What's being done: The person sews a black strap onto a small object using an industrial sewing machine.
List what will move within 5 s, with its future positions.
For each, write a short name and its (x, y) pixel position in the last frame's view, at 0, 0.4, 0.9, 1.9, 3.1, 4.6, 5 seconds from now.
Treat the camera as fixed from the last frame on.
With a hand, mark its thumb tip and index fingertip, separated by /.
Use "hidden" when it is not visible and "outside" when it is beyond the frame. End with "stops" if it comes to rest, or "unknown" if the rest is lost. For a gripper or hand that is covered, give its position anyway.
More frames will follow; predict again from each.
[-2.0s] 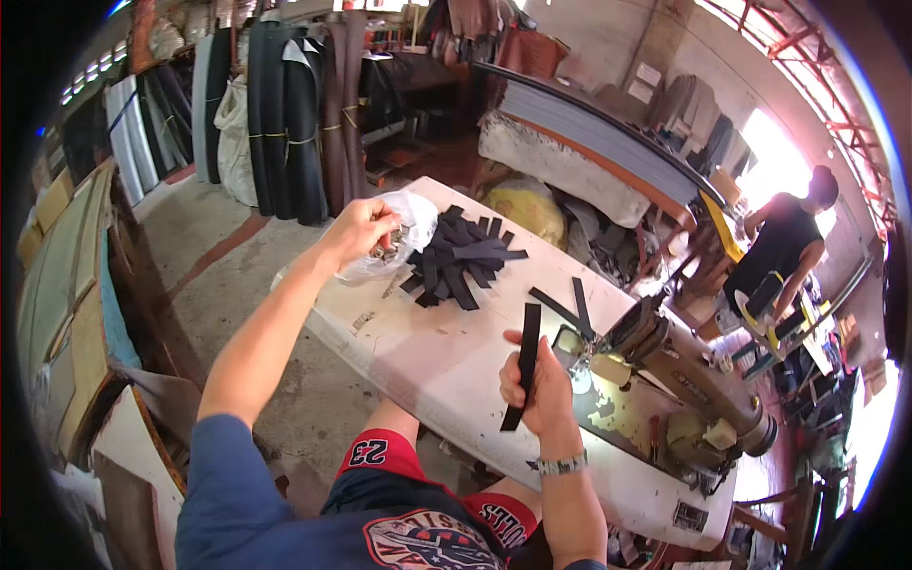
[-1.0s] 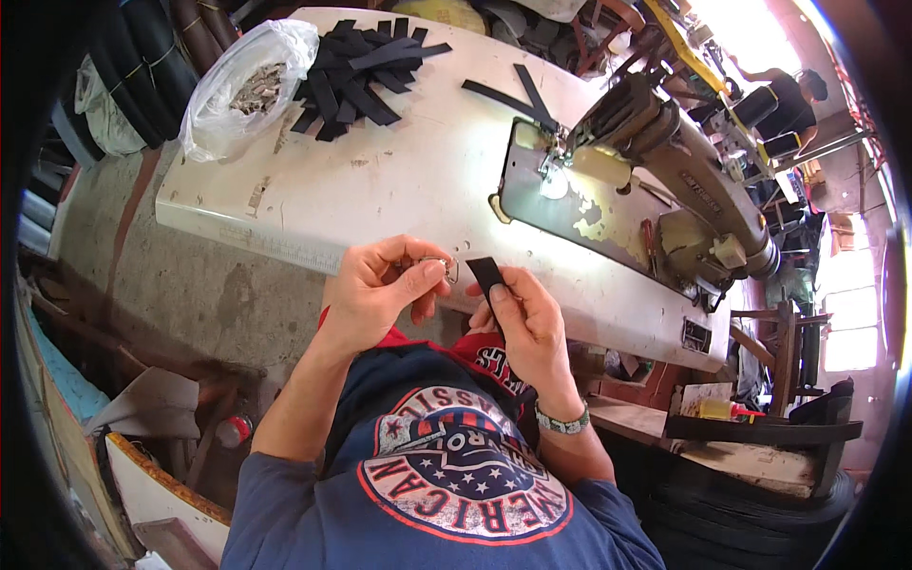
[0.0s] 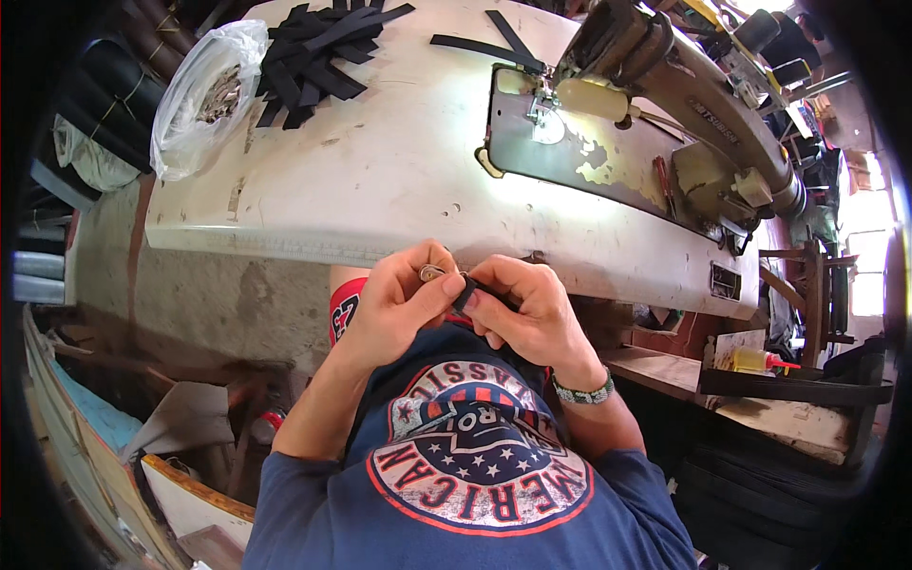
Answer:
black strap: (476, 296) (495, 298) (501, 294) (498, 289) (492, 291) (494, 270) (509, 251)
small metal snap hook: (433, 272) (432, 281) (440, 277) (430, 283) (421, 287) (468, 273) (475, 245)
left hand: (459, 277)/(457, 291) (459, 283)/(442, 286) (460, 291)/(459, 285) (447, 285)/(442, 280) (431, 298)/(434, 288) (462, 287)/(469, 263) (477, 264)/(476, 243)
right hand: (464, 296)/(465, 299) (477, 306)/(478, 303) (478, 303)/(484, 298) (476, 292)/(480, 287) (470, 299)/(467, 291) (486, 277)/(486, 266) (503, 261)/(498, 250)

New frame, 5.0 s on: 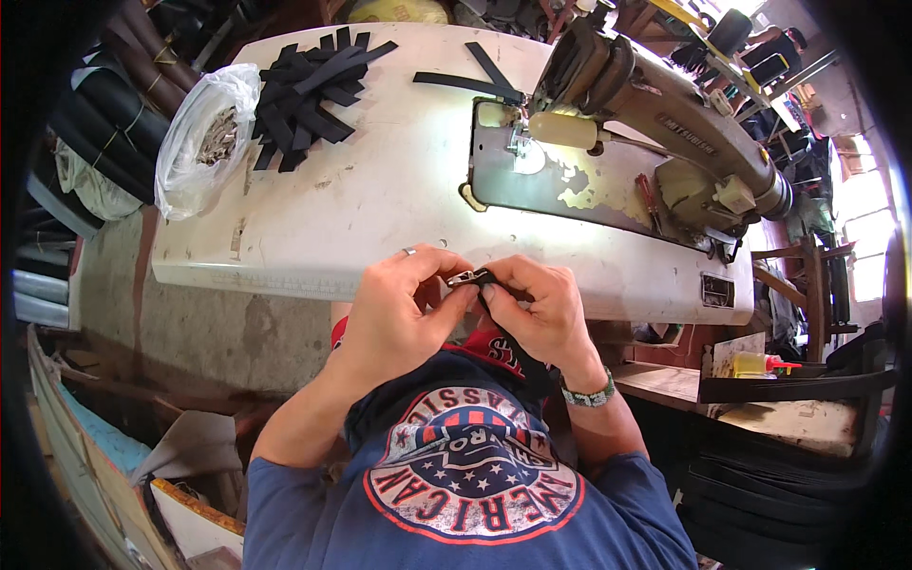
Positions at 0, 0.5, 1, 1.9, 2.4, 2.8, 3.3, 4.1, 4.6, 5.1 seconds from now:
black strap: (493, 282) (491, 335) (499, 287) (490, 206) (391, 186) (484, 194) (482, 180) (486, 181) (402, 191) (406, 182)
small metal snap hook: (460, 278) (480, 291) (492, 234) hidden hidden hidden hidden hidden hidden hidden
left hand: (463, 296)/(461, 276) (457, 291)/(473, 278) (469, 268)/(476, 250) (482, 204)/(475, 198) (495, 195)/(489, 183) (502, 193)/(498, 190) (500, 184)/(498, 186) (500, 178)/(494, 180) (496, 178)/(499, 176) (500, 175)/(504, 171)
right hand: (489, 291)/(483, 281) (496, 282)/(477, 287) (498, 271)/(495, 262) (505, 217)/(495, 210) (525, 215)/(517, 201) (526, 214)/(517, 196) (526, 193)/(524, 179) (524, 198)/(517, 180) (524, 193)/(528, 180) (526, 198)/(520, 183)

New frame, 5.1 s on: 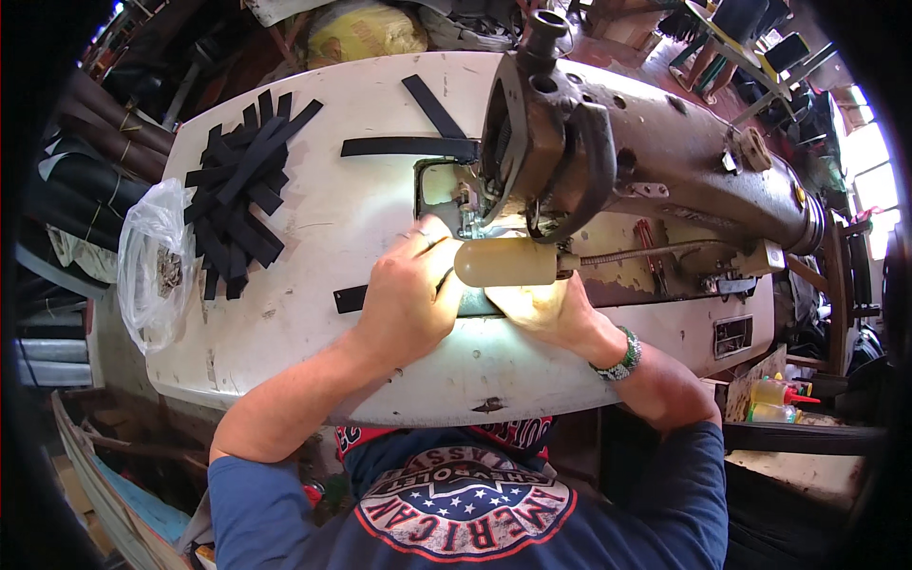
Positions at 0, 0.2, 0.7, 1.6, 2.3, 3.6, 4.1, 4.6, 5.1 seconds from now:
black strap: (351, 299) (351, 299) (450, 293) (452, 317) (454, 314) (449, 282) (446, 292) (448, 299) (350, 281)
left hand: (456, 271)/(462, 262) (458, 269)/(464, 260) (456, 275)/(462, 275) (458, 293)/(444, 287) (462, 299)/(456, 291) (470, 281)/(464, 253) (465, 301)/(473, 281) (465, 299)/(472, 289) (470, 291)/(467, 283)
right hand: (496, 283)/(485, 268) (492, 282)/(482, 271) (489, 279)/(494, 278) (489, 297)/(476, 270) (488, 301)/(484, 285) (496, 299)/(494, 266) (497, 293)/(496, 267) (501, 297)/(501, 271) (494, 286)/(493, 260)

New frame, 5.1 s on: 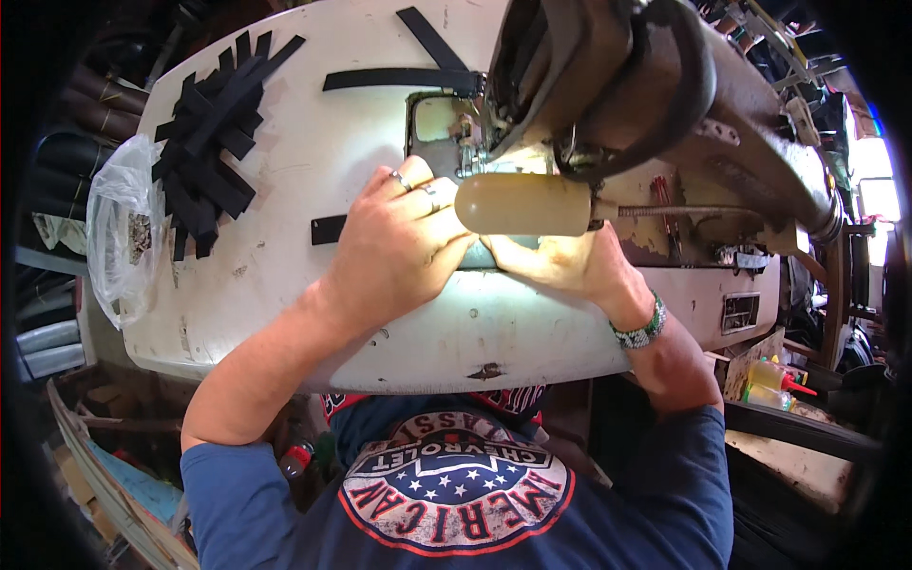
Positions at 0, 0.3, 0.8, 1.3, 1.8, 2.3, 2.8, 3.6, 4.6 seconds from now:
black strap: (329, 229) (332, 211) (333, 207) (332, 204) (331, 201) (332, 193) (332, 189) (337, 181) (337, 181)
left hand: (468, 241)/(465, 231) (463, 221)/(463, 209) (465, 205)/(467, 188) (465, 198)/(472, 182) (461, 194)/(448, 163) (465, 194)/(457, 164) (465, 191)/(448, 166) (460, 190)/(457, 158) (457, 188)/(456, 156)
right hand: (495, 236)/(496, 206) (498, 235)/(501, 189) (498, 216)/(513, 183) (503, 215)/(511, 177) (505, 215)/(506, 179) (503, 211)/(510, 171) (508, 220)/(522, 178) (838, 180)/(825, 172) (838, 198)/(836, 179)

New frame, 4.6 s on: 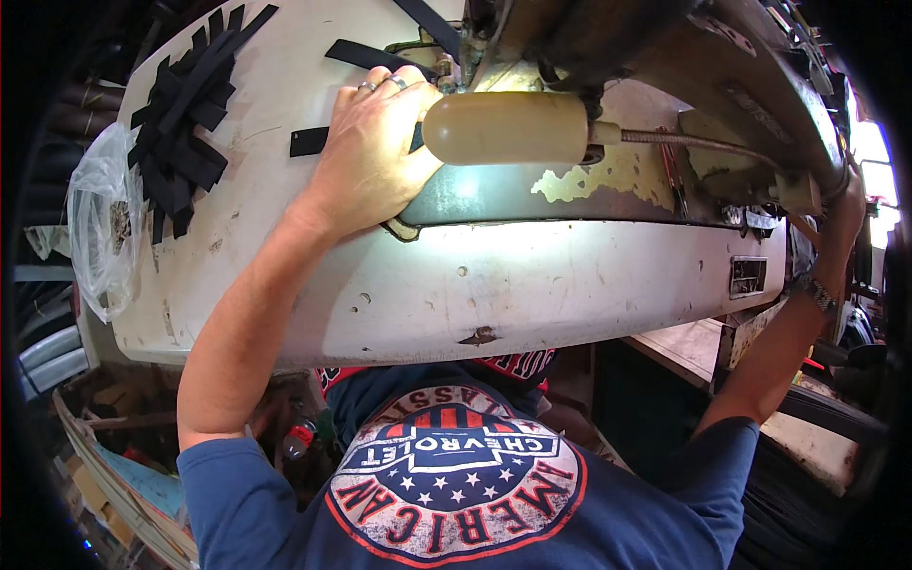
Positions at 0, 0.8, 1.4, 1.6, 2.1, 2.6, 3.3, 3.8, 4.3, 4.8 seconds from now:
black strap: (311, 141) (311, 141) (312, 140) (312, 141) (313, 140) (313, 139) (430, 133) (427, 128) (427, 120) (425, 115)
right hand: (845, 167)/(843, 148) (857, 174)/(847, 152) (843, 153)/(837, 141) (843, 139)/(828, 131) (842, 146)/(826, 141) (825, 179)/(846, 171) (513, 162)/(510, 124) (515, 157)/(517, 134) (520, 142)/(526, 119) (523, 146)/(529, 120)

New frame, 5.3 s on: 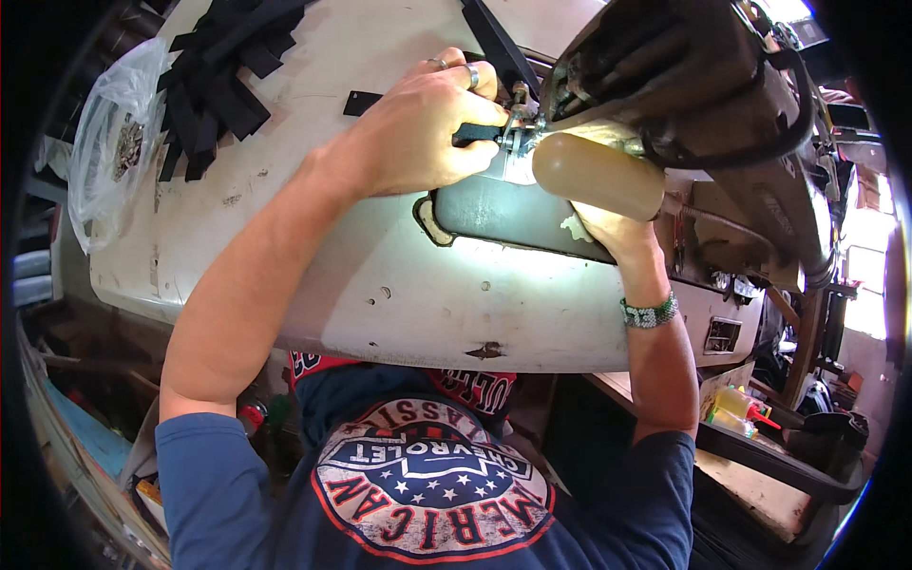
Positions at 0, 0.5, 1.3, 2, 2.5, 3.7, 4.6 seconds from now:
black strap: (475, 134) (477, 129) (480, 133) (482, 135) (485, 135) (426, 64) (499, 40)
small metal snap hook: (519, 138) (523, 138) (523, 137) (529, 137) (528, 136) (484, 60) (541, 49)
left hand: (481, 144)/(490, 130) (483, 143)/(495, 132) (480, 139)/(500, 130) (479, 136)/(492, 130) (487, 142)/(499, 129) (415, 68)/(435, 48) (487, 55)/(496, 37)
right hand: (560, 190)/(575, 158) (858, 233)/(858, 211) (842, 234)/(833, 220) (805, 272)/(831, 269) (869, 261)/(870, 262) (825, 214)/(818, 213) (596, 141)/(596, 148)

